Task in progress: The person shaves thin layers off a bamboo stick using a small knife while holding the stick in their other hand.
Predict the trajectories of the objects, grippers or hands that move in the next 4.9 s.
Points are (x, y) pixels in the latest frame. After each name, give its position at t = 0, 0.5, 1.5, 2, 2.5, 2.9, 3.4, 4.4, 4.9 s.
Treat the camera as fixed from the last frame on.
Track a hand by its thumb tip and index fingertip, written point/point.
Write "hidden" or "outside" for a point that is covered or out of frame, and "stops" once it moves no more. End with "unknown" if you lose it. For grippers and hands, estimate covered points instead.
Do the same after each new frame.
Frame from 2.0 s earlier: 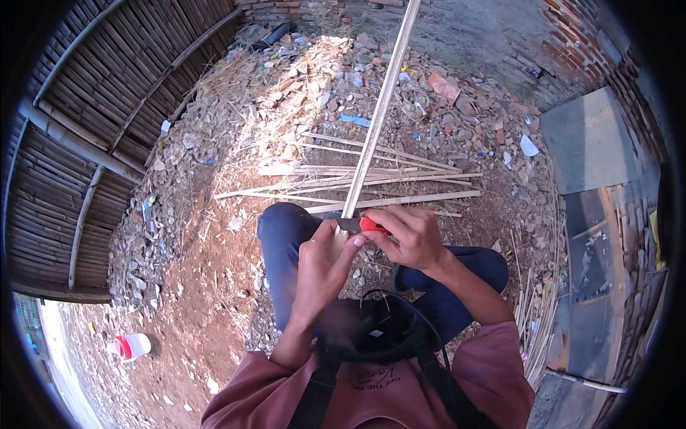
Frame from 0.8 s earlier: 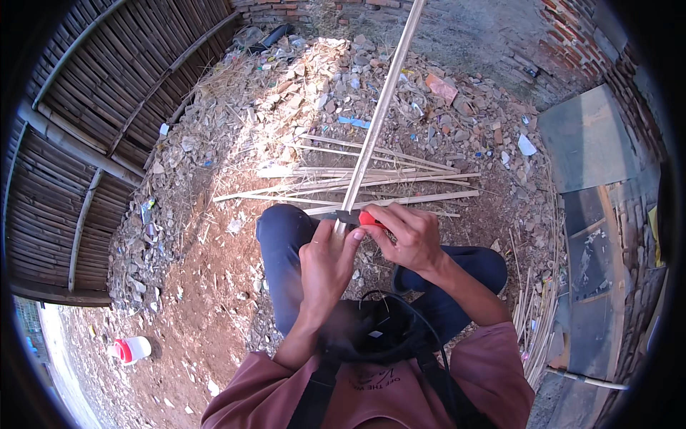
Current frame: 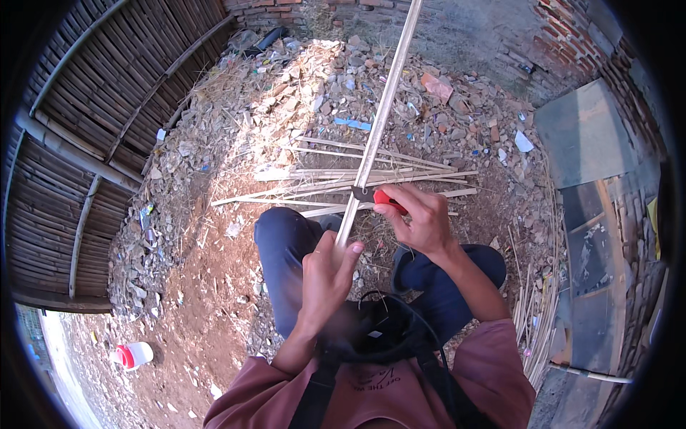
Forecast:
long flat bamboo stick: (378, 124) (400, 155) (383, 133) (380, 132) (380, 129) (384, 145) (389, 135) (389, 147) (375, 159)
red utility knife: (386, 198) (431, 151) (366, 246) (365, 243) (366, 240) (403, 186) (373, 241) (390, 205) (443, 124)
left hand: (358, 241)/(345, 254) (355, 274)/(340, 287) (358, 258)/(347, 260) (359, 256)/(343, 263) (355, 258)/(342, 263) (355, 271)/(341, 276) (356, 267)/(350, 269) (351, 272)/(340, 280) (338, 280)/(333, 286)
right hand: (376, 206)/(382, 191) (422, 158)/(429, 145) (363, 255)/(365, 236) (364, 252)/(365, 233) (364, 248)/(366, 230) (392, 196)/(397, 182) (366, 250)/(372, 230) (381, 214)/(388, 198) (434, 130)/(434, 126)

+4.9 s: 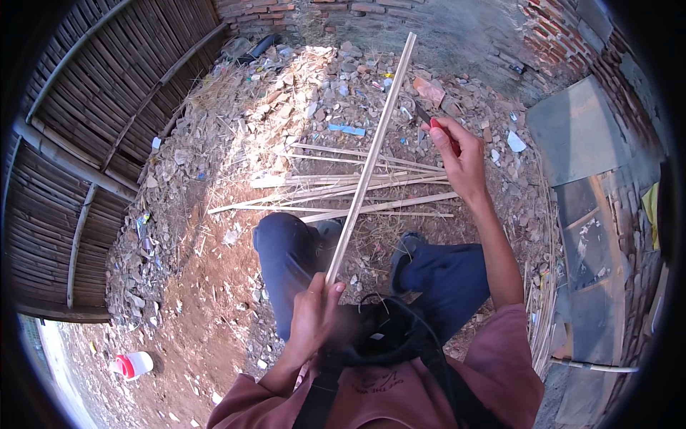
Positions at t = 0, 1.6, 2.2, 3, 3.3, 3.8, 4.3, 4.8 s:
long flat bamboo stick: (371, 163) (391, 131) (386, 131) (379, 135) (377, 133) (376, 132) (363, 132) (368, 131)
red utility knife: (436, 127) (367, 251) (365, 249) (362, 249) (362, 248) (361, 247) (369, 237) (358, 247)
left hand: (339, 283)/(334, 289) (355, 264)/(349, 248) (356, 262)/(348, 247) (352, 257)/(347, 251) (351, 256)/(348, 250) (350, 256)/(346, 249) (348, 256)/(339, 240) (347, 256)/(343, 250)
right hand: (429, 133)/(428, 129) (358, 262)/(364, 243) (359, 258)/(363, 239) (356, 256)/(360, 238) (356, 255)/(360, 237) (354, 254)/(359, 237) (358, 246)/(365, 227) (350, 257)/(355, 238)

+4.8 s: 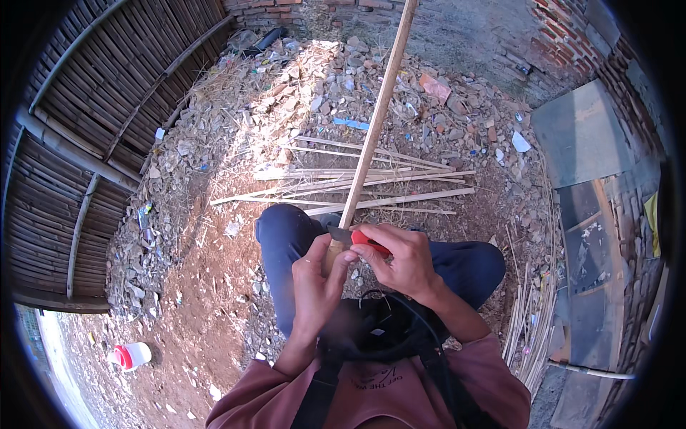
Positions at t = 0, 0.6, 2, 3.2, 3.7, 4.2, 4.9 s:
long flat bamboo stick: (375, 124) (375, 126) (373, 127) (390, 124) (385, 123) (378, 125) (382, 153)
red utility knife: (362, 239) (363, 237) (364, 244) (367, 238) (367, 234) (363, 232) (407, 158)
left hand: (351, 249)/(346, 242) (349, 246)/(346, 244) (368, 257)/(355, 250) (365, 251)/(353, 260) (360, 249)/(353, 248) (355, 249)/(349, 247) (353, 278)/(342, 287)
right hand: (354, 250)/(359, 231) (355, 244)/(358, 227) (360, 253)/(356, 233) (362, 245)/(361, 222) (363, 243)/(361, 220) (360, 242)/(359, 220) (404, 158)/(407, 143)

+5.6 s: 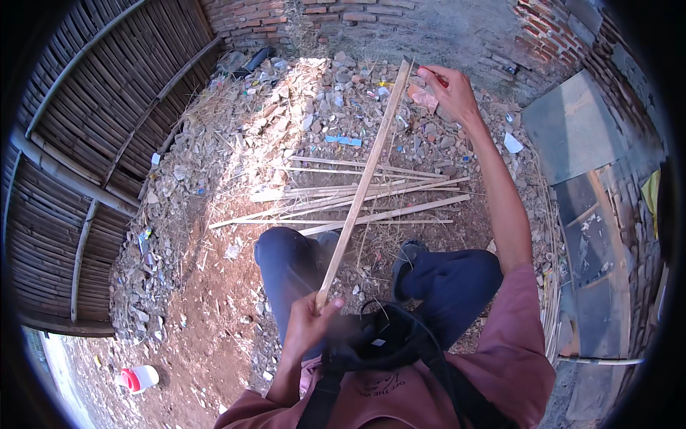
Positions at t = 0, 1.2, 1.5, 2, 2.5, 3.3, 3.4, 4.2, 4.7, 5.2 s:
long flat bamboo stick: (364, 184) (403, 155) (402, 153) (366, 140) (356, 138) (354, 138) (353, 138) stops
red utility knife: (431, 75) (430, 153) (432, 153) (378, 214) (352, 248) (351, 250) (351, 250) (351, 246) stops
left hand: (343, 300)/(333, 311) (348, 280)/(343, 287) (347, 277)/(345, 280) (347, 266)/(328, 248) (355, 263)/(326, 244) (353, 264)/(325, 246) (353, 262)/(324, 246) (352, 256)/(318, 252) (351, 253)/(320, 255) (347, 254)/(319, 253)
right hand: (421, 74)/(424, 71) (400, 162)/(390, 148) (401, 155)/(390, 142) (367, 227)/(373, 209) (348, 260)/(351, 241) (349, 260)/(348, 242) (349, 260)/(348, 242) (348, 256)/(349, 238) stops

